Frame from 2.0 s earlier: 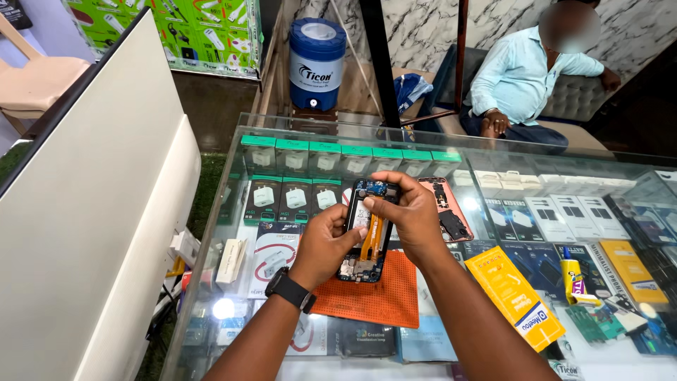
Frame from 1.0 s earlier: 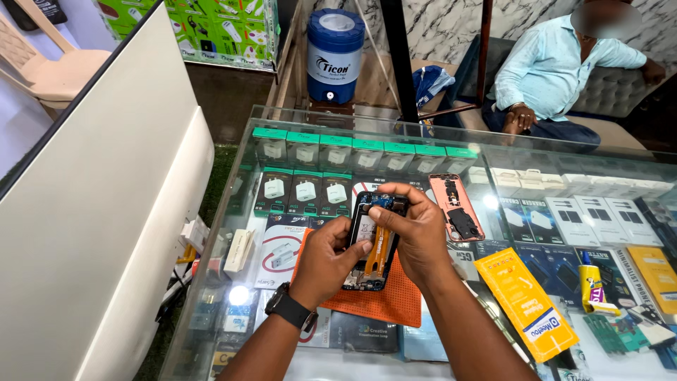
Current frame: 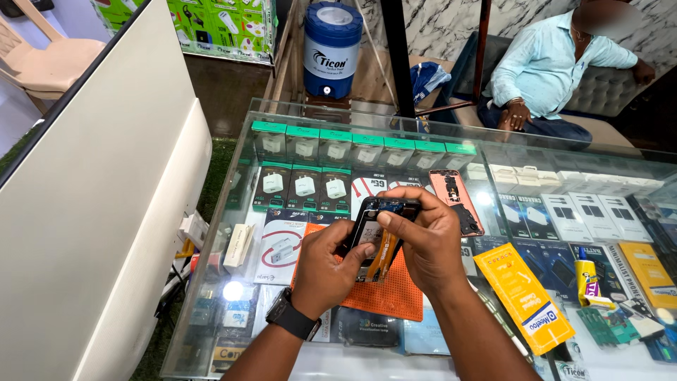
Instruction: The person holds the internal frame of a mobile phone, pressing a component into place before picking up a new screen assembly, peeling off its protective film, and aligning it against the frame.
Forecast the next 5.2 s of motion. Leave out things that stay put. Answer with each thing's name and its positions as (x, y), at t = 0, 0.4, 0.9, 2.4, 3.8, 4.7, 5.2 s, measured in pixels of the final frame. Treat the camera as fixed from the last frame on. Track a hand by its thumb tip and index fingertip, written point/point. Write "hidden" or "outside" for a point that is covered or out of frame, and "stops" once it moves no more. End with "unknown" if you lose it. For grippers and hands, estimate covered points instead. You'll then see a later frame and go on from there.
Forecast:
opened smartphone with new screen: (379, 239) (378, 242) (377, 245) (357, 239) (360, 252) (362, 260) (365, 264)
left hand: (372, 244)/(367, 238) (370, 248)/(364, 244) (369, 252)/(361, 247) (350, 238)/(346, 230) (353, 252)/(357, 245) (355, 261)/(361, 253) (358, 266)/(362, 260)
right hand: (385, 218)/(390, 196) (382, 220)/(386, 199) (381, 225)/(385, 207) (373, 290)/(367, 275) (367, 264)/(366, 259) (376, 271)/(390, 251) (367, 281)/(386, 262)

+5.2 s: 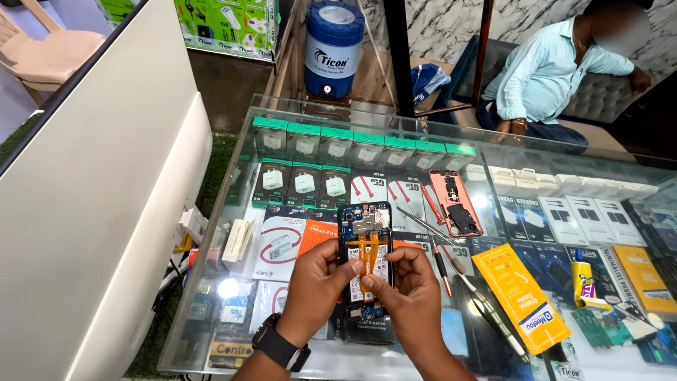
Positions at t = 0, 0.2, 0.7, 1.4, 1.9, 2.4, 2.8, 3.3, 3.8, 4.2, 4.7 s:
opened smartphone with new screen: (366, 260) (366, 263) (374, 271) (376, 270) (373, 253) (369, 235) (367, 237) (365, 243) (368, 249) (373, 247) (384, 245)
left hand: (359, 262)/(363, 257) (360, 266)/(364, 257) (365, 277)/(368, 266) (366, 277)/(367, 267) (365, 256)/(369, 248) (362, 234)/(367, 225) (359, 236)/(366, 226) (358, 243)/(364, 232) (361, 249)/(366, 239) (367, 247)/(373, 233) (377, 247)/(383, 236)
right hand: (368, 277)/(387, 259) (384, 271)/(397, 250) (391, 252)/(390, 229) (388, 254)/(391, 227) (386, 234)/(387, 214) (380, 212)/(381, 195) (383, 215)/(380, 197) (377, 225)/(376, 204) (378, 225)/(380, 212) (378, 228)/(383, 211) (387, 227)/(391, 213)

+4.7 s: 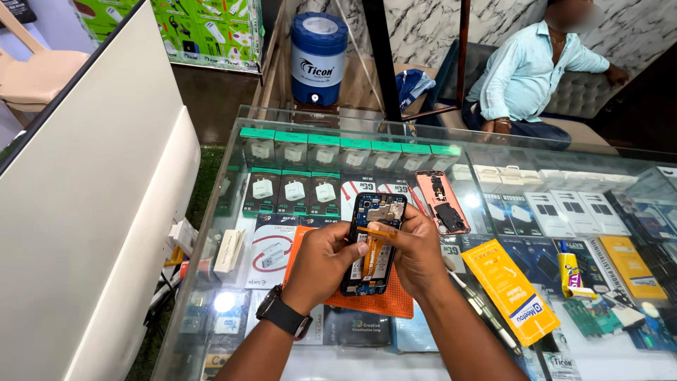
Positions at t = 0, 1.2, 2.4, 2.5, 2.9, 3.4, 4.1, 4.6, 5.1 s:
opened smartphone with new screen: (373, 244) (365, 249) (360, 253) (360, 252) (360, 254) (358, 255) (357, 260) stops
left hand: (367, 248)/(372, 236) (358, 254)/(364, 240) (351, 254)/(356, 246) (351, 254)/(356, 246) (351, 256)/(357, 246) (348, 259)/(355, 248) (347, 263)/(354, 252) stops
right hand: (375, 227)/(378, 213) (367, 238)/(370, 223) (373, 237)/(369, 220) (376, 237)/(370, 220) (380, 241)/(372, 219) (379, 241)/(371, 223) (379, 244)/(370, 231) stops

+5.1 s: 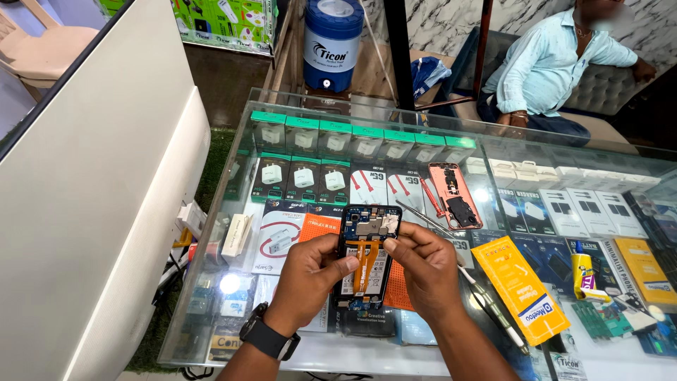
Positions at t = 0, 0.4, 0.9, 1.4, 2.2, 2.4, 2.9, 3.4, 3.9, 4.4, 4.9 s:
left hand: (355, 261)/(361, 250) (357, 263)/(362, 255) (357, 263)/(364, 254) (357, 265)/(365, 255) (359, 268)/(366, 256) (360, 268)/(367, 258) (350, 258)/(356, 256) (358, 263)/(362, 259) (362, 264)/(366, 258) (349, 246)/(356, 244) (353, 248)/(358, 243)
right hand: (391, 244)/(382, 224) (393, 245)/(387, 236) (392, 246)/(383, 232) (392, 250)/(384, 233) (381, 250)/(376, 232) (384, 251)/(377, 232) (359, 295)/(371, 237) (369, 276)/(373, 254) (388, 250)/(378, 245) (407, 262)/(380, 270) (384, 265)/(379, 250)

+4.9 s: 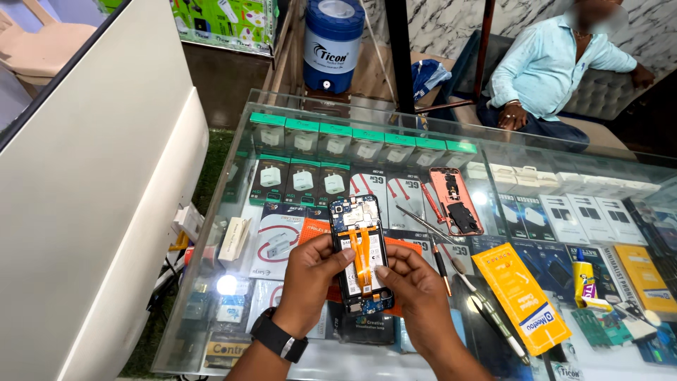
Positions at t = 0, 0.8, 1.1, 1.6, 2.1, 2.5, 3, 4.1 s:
opened smartphone with new screen: (361, 254) (373, 265) (366, 301) (366, 302) (361, 254) stops
left hand: (351, 251)/(357, 247) (290, 231)/(293, 234) (343, 292)/(382, 265) (343, 268)/(358, 284) (353, 258)/(353, 222) (355, 263)/(347, 224) stops
right hand: (383, 269)/(378, 254) (398, 278)/(398, 251) (399, 307)/(390, 276) (406, 293)/(402, 282) (393, 280)/(387, 267) (389, 278)/(385, 271) (391, 276)/(386, 267) (390, 272)/(387, 267)

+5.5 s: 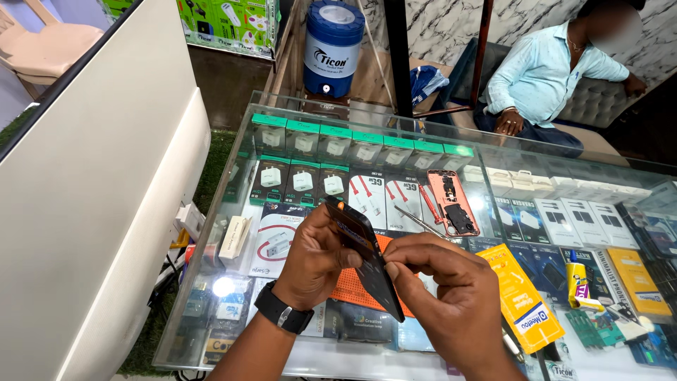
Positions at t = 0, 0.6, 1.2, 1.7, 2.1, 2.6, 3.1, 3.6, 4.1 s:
left hand: (361, 259)/(354, 222) (362, 259)/(357, 221) (365, 256)/(361, 216) (367, 245)/(364, 209) stops
right hand: (392, 269)/(389, 260) (393, 271)/(391, 262) (399, 263)/(395, 256) (397, 248)/(393, 240) stops

